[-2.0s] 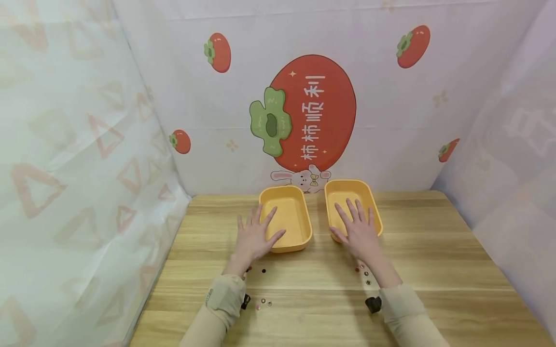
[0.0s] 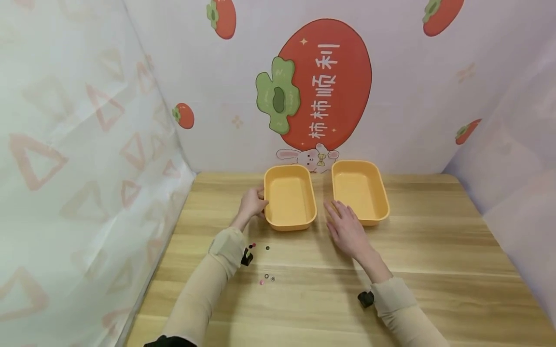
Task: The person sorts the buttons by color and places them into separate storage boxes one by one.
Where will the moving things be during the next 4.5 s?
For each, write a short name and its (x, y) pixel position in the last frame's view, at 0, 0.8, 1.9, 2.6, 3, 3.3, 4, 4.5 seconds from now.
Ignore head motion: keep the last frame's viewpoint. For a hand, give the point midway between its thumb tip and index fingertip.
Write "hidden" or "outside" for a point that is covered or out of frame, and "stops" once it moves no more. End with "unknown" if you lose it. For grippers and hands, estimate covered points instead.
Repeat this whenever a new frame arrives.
small black button: (268, 248) (268, 248) hidden (276, 242) (284, 227) (291, 212) (298, 195) (290, 191)
right hand: (327, 214) (275, 243) (267, 251) (274, 245) (283, 230) (289, 215) (296, 197) (289, 193)

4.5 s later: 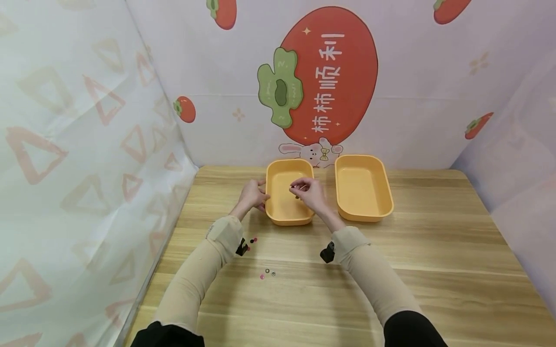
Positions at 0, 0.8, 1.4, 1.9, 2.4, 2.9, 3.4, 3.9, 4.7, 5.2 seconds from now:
small black button: (292, 186) (292, 208) stops
small black button: (274, 274) (274, 274) (274, 274) (274, 274) hidden hidden hidden (285, 252) (304, 211) (297, 193)
right hand: (291, 188) (291, 190) (301, 207) (284, 254) (274, 282) (271, 283) (273, 281) (284, 256) (302, 213) (296, 196)

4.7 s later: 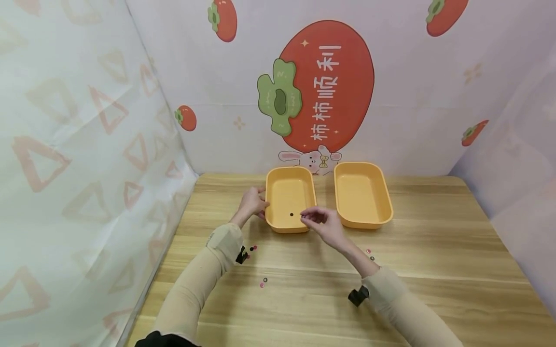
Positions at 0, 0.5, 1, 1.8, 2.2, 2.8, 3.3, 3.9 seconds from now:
small black button: (303, 217) (297, 199) (292, 198) (295, 213) stops
right hand: (302, 219) (295, 202) (291, 199) (306, 197) (318, 206) (329, 216) (340, 225) (320, 246)

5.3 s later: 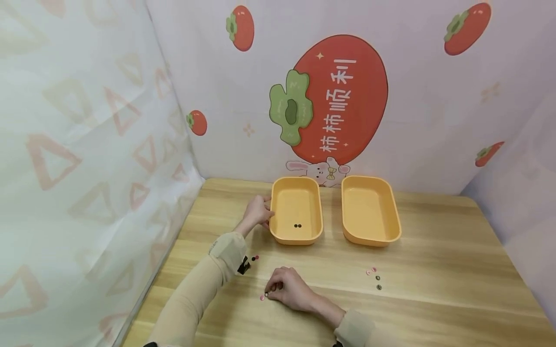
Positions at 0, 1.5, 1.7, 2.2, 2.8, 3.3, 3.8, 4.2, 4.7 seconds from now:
small black button: (267, 294) (313, 230) (311, 222) (302, 218) (299, 236) stops
right hand: (265, 300) (310, 234) (310, 225) (301, 221) (301, 220) (333, 220) (376, 246) (388, 285) (383, 289)

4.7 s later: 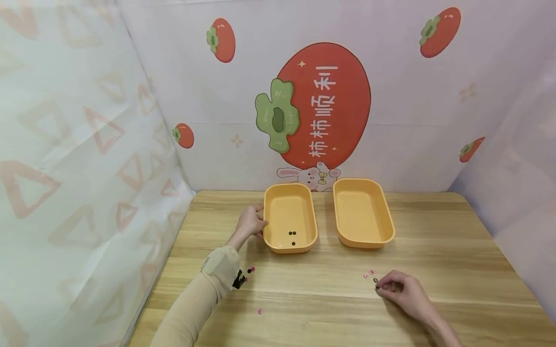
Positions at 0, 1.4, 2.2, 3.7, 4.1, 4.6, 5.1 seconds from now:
small black button: (378, 288) (367, 252) (319, 222) (303, 243) stops
right hand: (379, 292) (368, 256) (317, 225) (353, 231) (379, 272) (373, 285) (378, 287)

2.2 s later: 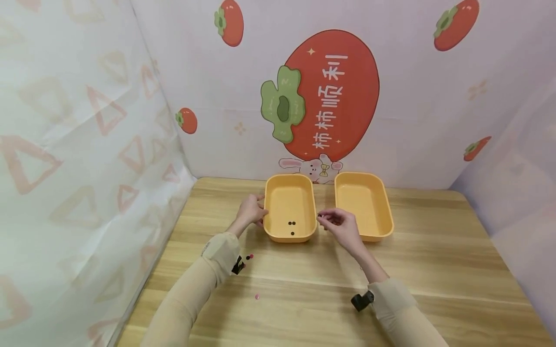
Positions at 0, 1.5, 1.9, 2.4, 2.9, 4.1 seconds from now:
small black button: (321, 215) (304, 235) stops
small black button: (372, 274) (372, 274) (372, 274) (371, 275) hidden (378, 249)
right hand: (319, 218) (355, 225) (378, 266) (371, 279) (375, 281) (379, 253)

